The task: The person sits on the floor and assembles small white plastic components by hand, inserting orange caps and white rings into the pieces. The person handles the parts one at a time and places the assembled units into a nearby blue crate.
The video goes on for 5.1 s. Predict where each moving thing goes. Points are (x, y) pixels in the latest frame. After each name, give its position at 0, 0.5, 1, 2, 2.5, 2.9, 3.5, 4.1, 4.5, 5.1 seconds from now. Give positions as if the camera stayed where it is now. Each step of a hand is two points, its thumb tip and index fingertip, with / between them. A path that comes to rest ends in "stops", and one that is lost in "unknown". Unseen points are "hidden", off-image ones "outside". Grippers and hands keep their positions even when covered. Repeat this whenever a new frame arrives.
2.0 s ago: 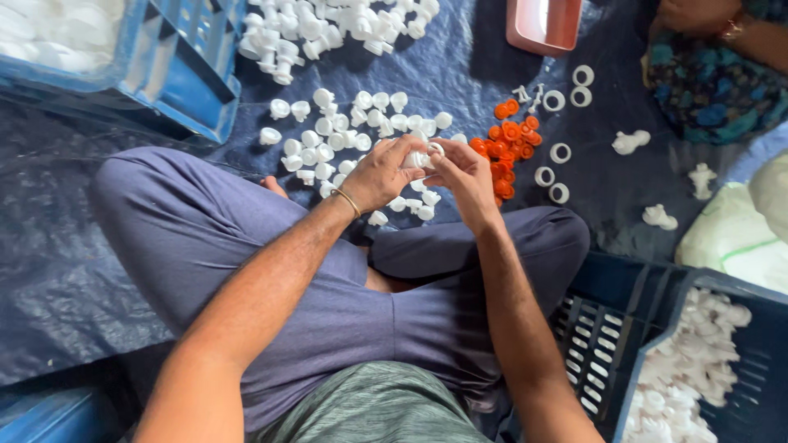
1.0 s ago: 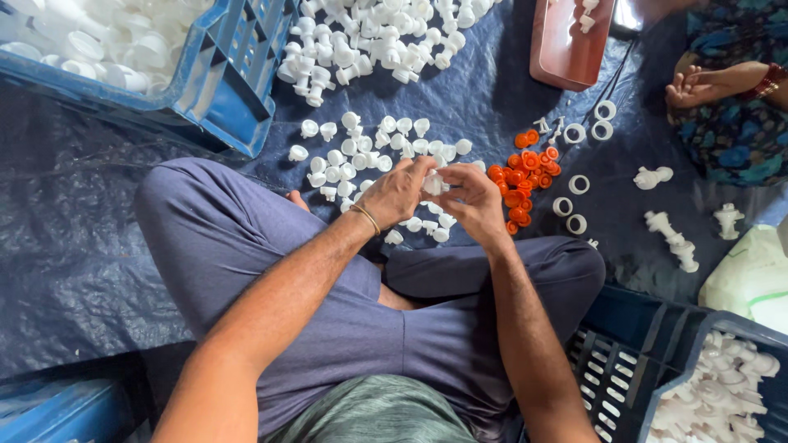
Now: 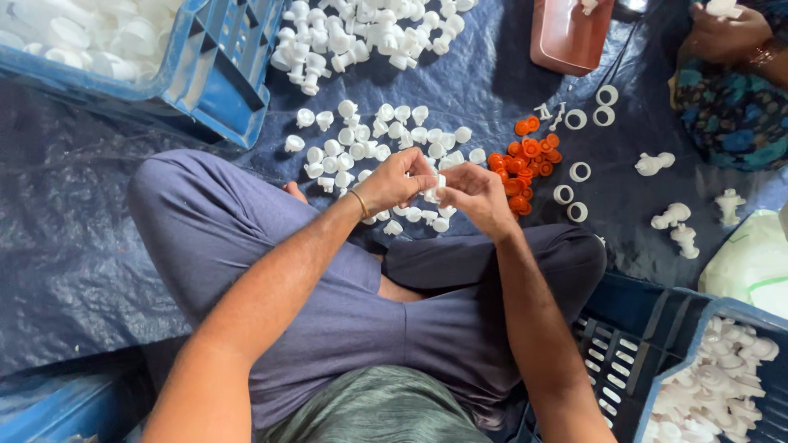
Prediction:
white plastic tap body: (432, 186) (435, 175) (433, 180) (439, 149) (437, 175) (428, 183) (428, 175) (420, 163) (428, 178) (444, 180)
white plastic ring: (441, 183) hidden hidden (444, 146) (452, 175) hidden hidden (427, 164) hidden hidden
left hand: (435, 179)/(426, 178) (438, 178)/(433, 165) (438, 168)/(434, 165) (435, 159)/(442, 129) (441, 186)/(443, 168) (431, 182)/(427, 176) (432, 176)/(432, 167) (419, 164)/(419, 156) (435, 194)/(431, 174) (432, 189)/(446, 166)
right hand: (441, 193)/(441, 176) (447, 186)/(447, 171) (445, 171)/(441, 172) (501, 139)/(640, 3) (464, 162)/(457, 162) (433, 195)/(435, 174) (447, 167)/(441, 170) (428, 200)/(436, 184) (440, 176)/(437, 175) (465, 169)/(458, 176)

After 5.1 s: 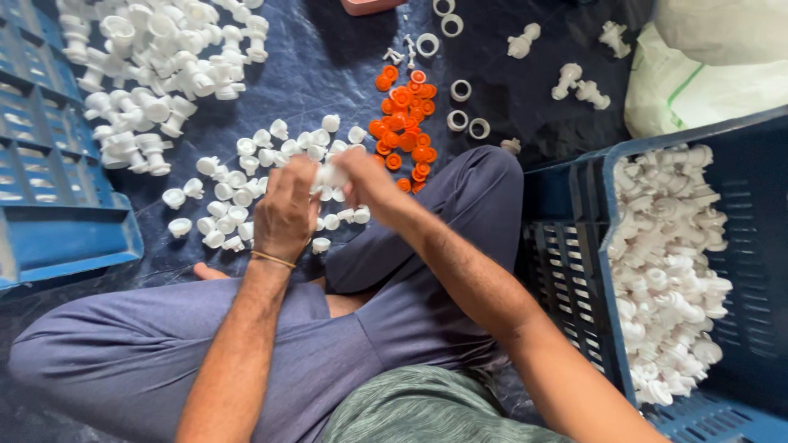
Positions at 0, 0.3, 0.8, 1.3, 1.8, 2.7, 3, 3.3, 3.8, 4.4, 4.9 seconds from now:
white plastic tap body: (325, 177) (502, 77) (535, 55) stops
white plastic tap body: hidden hidden hidden (251, 33) (267, 160) (316, 193) (320, 193) (314, 188) (289, 170) (300, 174) (276, 166)
orange plastic cap: hidden hidden hidden hidden (377, 154) (314, 188) (319, 190) (315, 186) (284, 169) (295, 172) (269, 165)
white plastic knob: hidden hidden hidden hidden hidden hidden hidden hidden hidden (328, 166) (310, 161)
left hand: (318, 194)/(310, 168) (302, 177)/(274, 149) (277, 162)/(264, 152) (267, 154)/(267, 151) (281, 153)/(267, 140) (334, 198)/(323, 154) (340, 204)/(328, 154) (326, 198)/(319, 151) (308, 176)/(295, 150) (320, 178)/(305, 156) (306, 165)/(282, 153)
right hand: (347, 151)/(346, 161) (502, 77)/(478, 83) (334, 121)/(331, 102) (238, 62)/(234, 41) (371, 157)/(374, 143) (324, 197)/(320, 194) (331, 200)/(321, 197) (337, 198)/(311, 195) (369, 126)/(361, 115) (336, 168)/(334, 162) (319, 168)/(319, 162)

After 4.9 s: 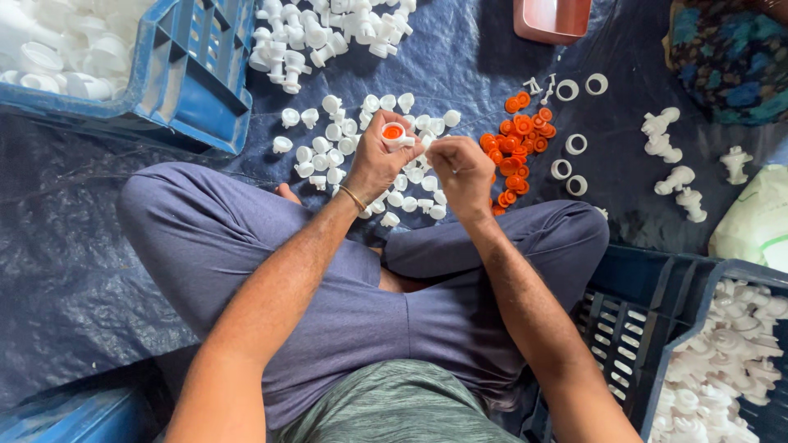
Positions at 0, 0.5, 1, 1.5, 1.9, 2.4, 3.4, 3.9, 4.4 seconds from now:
white plastic tap body: (396, 135) (423, 164) (437, 159) (429, 152) (427, 160) (427, 171) (427, 148) (436, 162) (481, 132)
white plastic ring: (576, 144) (576, 144) (576, 144) (562, 121) (440, 148) hidden hidden hidden hidden
left hand: (423, 147)/(407, 127) (432, 179)/(436, 150) (432, 170)/(437, 150) (435, 166)/(437, 141) (426, 174)/(436, 136) (423, 179)/(441, 134) (417, 161)/(424, 112) (432, 180)/(440, 154) (430, 170)/(436, 124)
right hand: (431, 155)/(436, 150) (439, 168)/(438, 162) (476, 151)/(478, 138) (546, 124)/(560, 108) (436, 179)/(436, 150) (441, 165)/(441, 170) (441, 163)/(440, 161) (430, 162)/(434, 152) (502, 134)/(487, 140)

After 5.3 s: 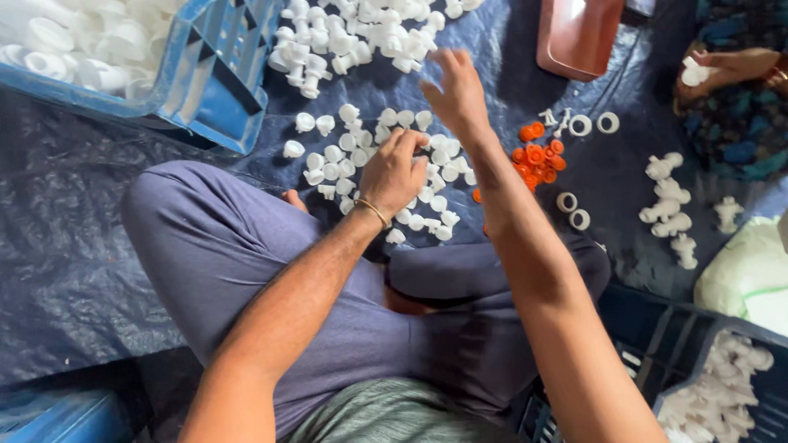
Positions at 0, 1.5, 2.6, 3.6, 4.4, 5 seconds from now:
white plastic tap body: hidden (434, 184) (425, 167) (432, 181) (437, 173) (439, 175)
orange plastic cap: hidden (445, 182) (425, 162) (428, 182) hidden hidden
white plastic knob: hidden hidden (446, 217) (454, 174) (443, 171) (445, 175)
left hand: (422, 158)/(421, 143) (437, 202)/(446, 170) (432, 162)/(439, 167) (448, 190)/(438, 180) (449, 191)/(447, 161) (447, 193)/(450, 164)
right hand: (421, 87)/(428, 55) (448, 188)/(451, 178) (453, 217)/(460, 200) (459, 178)/(458, 172) (452, 177)/(453, 171) (454, 182)/(456, 175)

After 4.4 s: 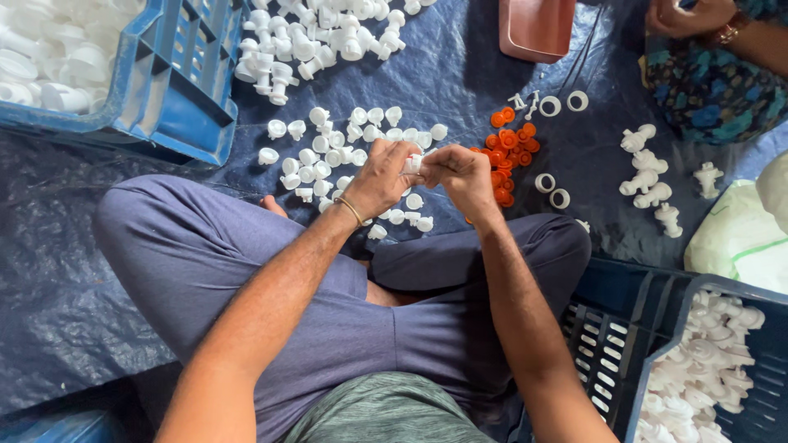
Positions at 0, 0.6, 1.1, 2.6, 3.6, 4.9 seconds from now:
white plastic tap body: (410, 165) (411, 167) (408, 166) (411, 185) (419, 185) (424, 185)
left hand: (424, 181)/(418, 153) (422, 183)/(421, 155) (420, 178)/(421, 158) (402, 201)/(423, 148) (412, 203)/(433, 135) (424, 206)/(415, 138)
right hand: (425, 168)/(426, 162) (426, 172)/(427, 165) (485, 153)/(489, 139) (416, 206)/(411, 189) (421, 193)/(421, 174) (422, 180)/(426, 174)

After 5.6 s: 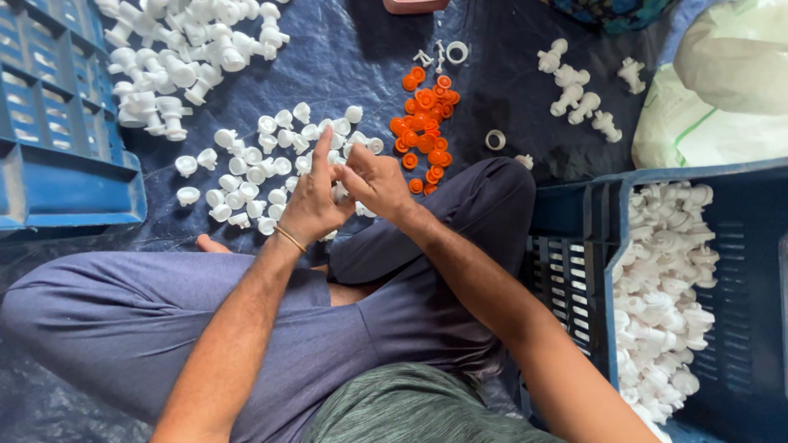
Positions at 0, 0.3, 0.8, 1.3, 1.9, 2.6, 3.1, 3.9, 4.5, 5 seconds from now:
white plastic tap body: (340, 187) (347, 182) (531, 112) (546, 79) stops
white plastic tap body: hidden hidden hidden (207, 28) (319, 143) (330, 147) (343, 164) (338, 165) (317, 156) (333, 164)
orange plastic cap: hidden hidden hidden hidden hidden (411, 129) (363, 157) (340, 163) (319, 157) (330, 167)
white plastic knob: hidden hidden hidden hidden hidden (369, 145) hidden hidden (376, 145) (352, 145)
left hand: (351, 190)/(324, 126) (335, 177)/(345, 134) (311, 148)/(265, 112) (276, 137)/(243, 112) (336, 145)/(315, 123) (340, 154)/(335, 138) (359, 179)/(347, 151) (360, 178)/(353, 153) (318, 148)/(333, 150) (350, 163)/(341, 155)
right hand: (343, 168)/(355, 171) (344, 153)/(345, 168) (488, 95)/(468, 98) (213, 75)/(185, 30) (368, 110)/(371, 92) (409, 139)/(415, 132) (369, 163)/(366, 151) (362, 164)/(348, 159) (380, 137)/(380, 123) (361, 150)/(364, 140)

